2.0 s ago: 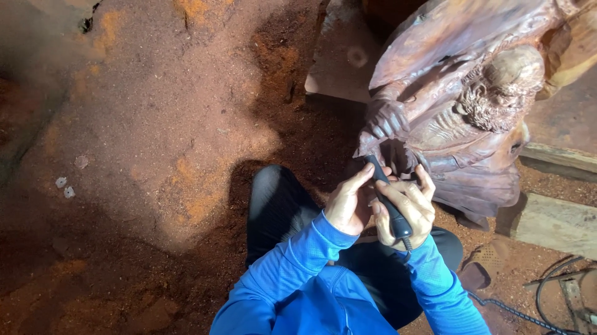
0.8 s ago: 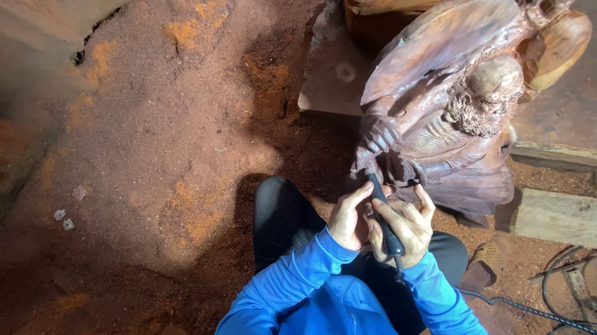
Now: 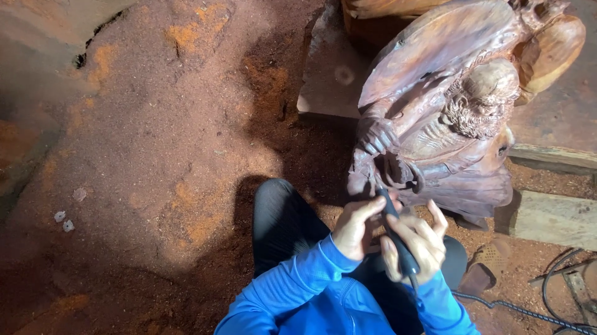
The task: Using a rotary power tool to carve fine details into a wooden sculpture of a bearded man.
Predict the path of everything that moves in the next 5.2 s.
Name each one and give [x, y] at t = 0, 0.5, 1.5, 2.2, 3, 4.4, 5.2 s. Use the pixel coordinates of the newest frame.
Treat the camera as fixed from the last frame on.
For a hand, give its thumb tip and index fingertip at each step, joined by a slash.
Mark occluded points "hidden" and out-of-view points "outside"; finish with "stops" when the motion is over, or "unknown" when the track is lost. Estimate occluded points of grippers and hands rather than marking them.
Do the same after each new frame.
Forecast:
black corded rotary carving tool: [396, 231] [400, 219] [404, 221] [402, 224] [401, 220] [406, 223] [407, 225]
left hand: [378, 200]/[393, 197] [381, 184]/[394, 185] [387, 186]/[394, 190] [386, 187]/[392, 189] stops
right hand: [386, 239]/[389, 218] [386, 214]/[386, 196] [388, 215]/[387, 196] [389, 217]/[388, 199] [384, 211]/[388, 193] stops

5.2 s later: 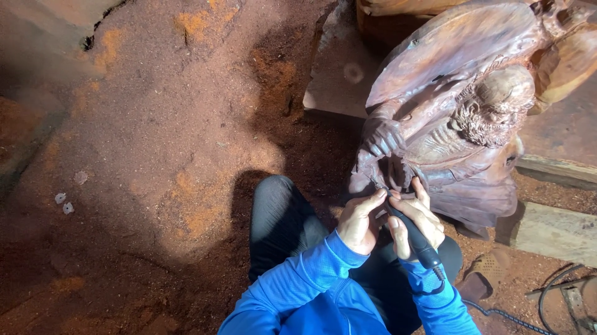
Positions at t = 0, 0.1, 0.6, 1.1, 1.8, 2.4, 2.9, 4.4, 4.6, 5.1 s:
black corded rotary carving tool: [409, 231] [411, 231] [409, 231] [409, 231] [408, 230] [406, 224] [404, 222] [416, 231] [428, 223] [428, 214]
left hand: [387, 188]/[392, 194] [386, 187]/[392, 196] [380, 196]/[391, 197] [380, 194]/[391, 195] [389, 191]/[399, 193] [385, 185]/[397, 192] [383, 181]/[394, 188] [395, 195]/[401, 197] [396, 188]/[404, 189] [389, 186]/[396, 190]
right hand: [391, 216]/[389, 201] [392, 217]/[390, 202] [391, 225]/[392, 204] [391, 224]/[392, 204] [393, 221]/[392, 203] [392, 217]/[392, 198] [389, 214]/[391, 195] [404, 236]/[400, 205] [411, 222]/[402, 199] [408, 211]/[399, 195]

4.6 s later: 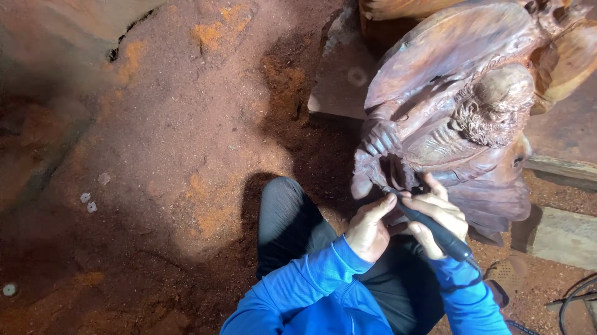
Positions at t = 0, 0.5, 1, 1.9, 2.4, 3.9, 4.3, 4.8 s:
black corded rotary carving tool: [430, 226] [430, 218] [426, 217] [420, 218] [417, 216] [420, 215] [421, 218] [423, 220]
left hand: [398, 191]/[408, 192] [392, 189]/[400, 194] [390, 188]/[399, 191] [390, 186]/[404, 187] [386, 181]/[401, 183] [390, 184]/[402, 185] stops
right hand: [411, 224]/[404, 201] [409, 214]/[400, 198] [407, 214]/[398, 196] [400, 211]/[395, 193] [397, 210]/[393, 191] [402, 209]/[398, 191] [403, 210]/[398, 194] [404, 214]/[398, 195]

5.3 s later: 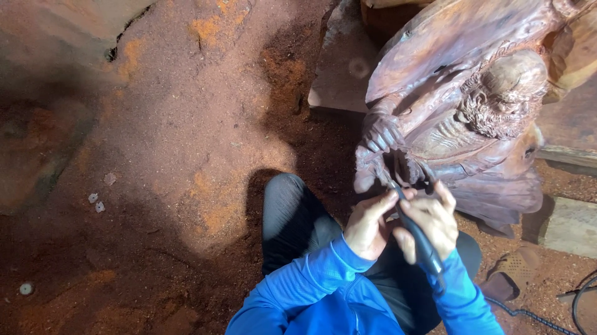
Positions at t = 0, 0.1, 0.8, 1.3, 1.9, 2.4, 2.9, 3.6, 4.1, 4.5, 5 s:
black corded rotary carving tool: [415, 230] [413, 239] [420, 239] [419, 285] [453, 284] [417, 260] [425, 239] [415, 227] [424, 228] [412, 246] [390, 217]
left hand: [397, 191]/[410, 189] [396, 205]/[409, 197] [394, 203]/[405, 200] [403, 243]/[416, 242] [424, 244]/[439, 241] [401, 222]/[417, 222] [394, 202]/[401, 197] [382, 187]/[397, 190] [391, 188]/[400, 192] [389, 201]/[405, 195] [380, 189]/[398, 194]
right hand: [397, 230]/[401, 204] [390, 246]/[401, 218] [412, 254]/[405, 222] [400, 312]/[417, 271] [442, 305]/[439, 269] [403, 276]/[406, 246] [402, 232]/[399, 209] [393, 214]/[389, 202] [403, 214]/[397, 202] [388, 251]/[410, 219] [374, 225]/[380, 208]

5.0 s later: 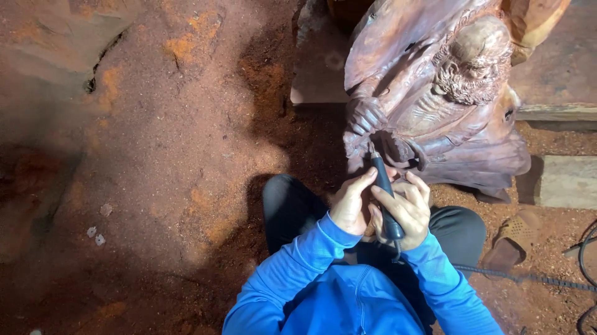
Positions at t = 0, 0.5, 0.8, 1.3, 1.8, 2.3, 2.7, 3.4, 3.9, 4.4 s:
black corded rotary carving tool: [385, 196] [372, 220] [378, 201] [379, 188] [378, 185] [378, 183] [374, 204] [378, 189] stops
left hand: [372, 172]/[390, 174] [368, 191]/[383, 191] [365, 171]/[380, 186] [375, 160]/[376, 180] [377, 154]/[381, 176] [378, 152]/[380, 176] [366, 179]/[374, 191] [376, 153]/[373, 182] stops
right hand: [372, 206]/[374, 189] [389, 261]/[369, 213] [374, 203]/[387, 170] [378, 181]/[391, 153] [377, 179]/[390, 150] [376, 180]/[390, 150] [367, 216]/[386, 175] [369, 193]/[387, 162] stops

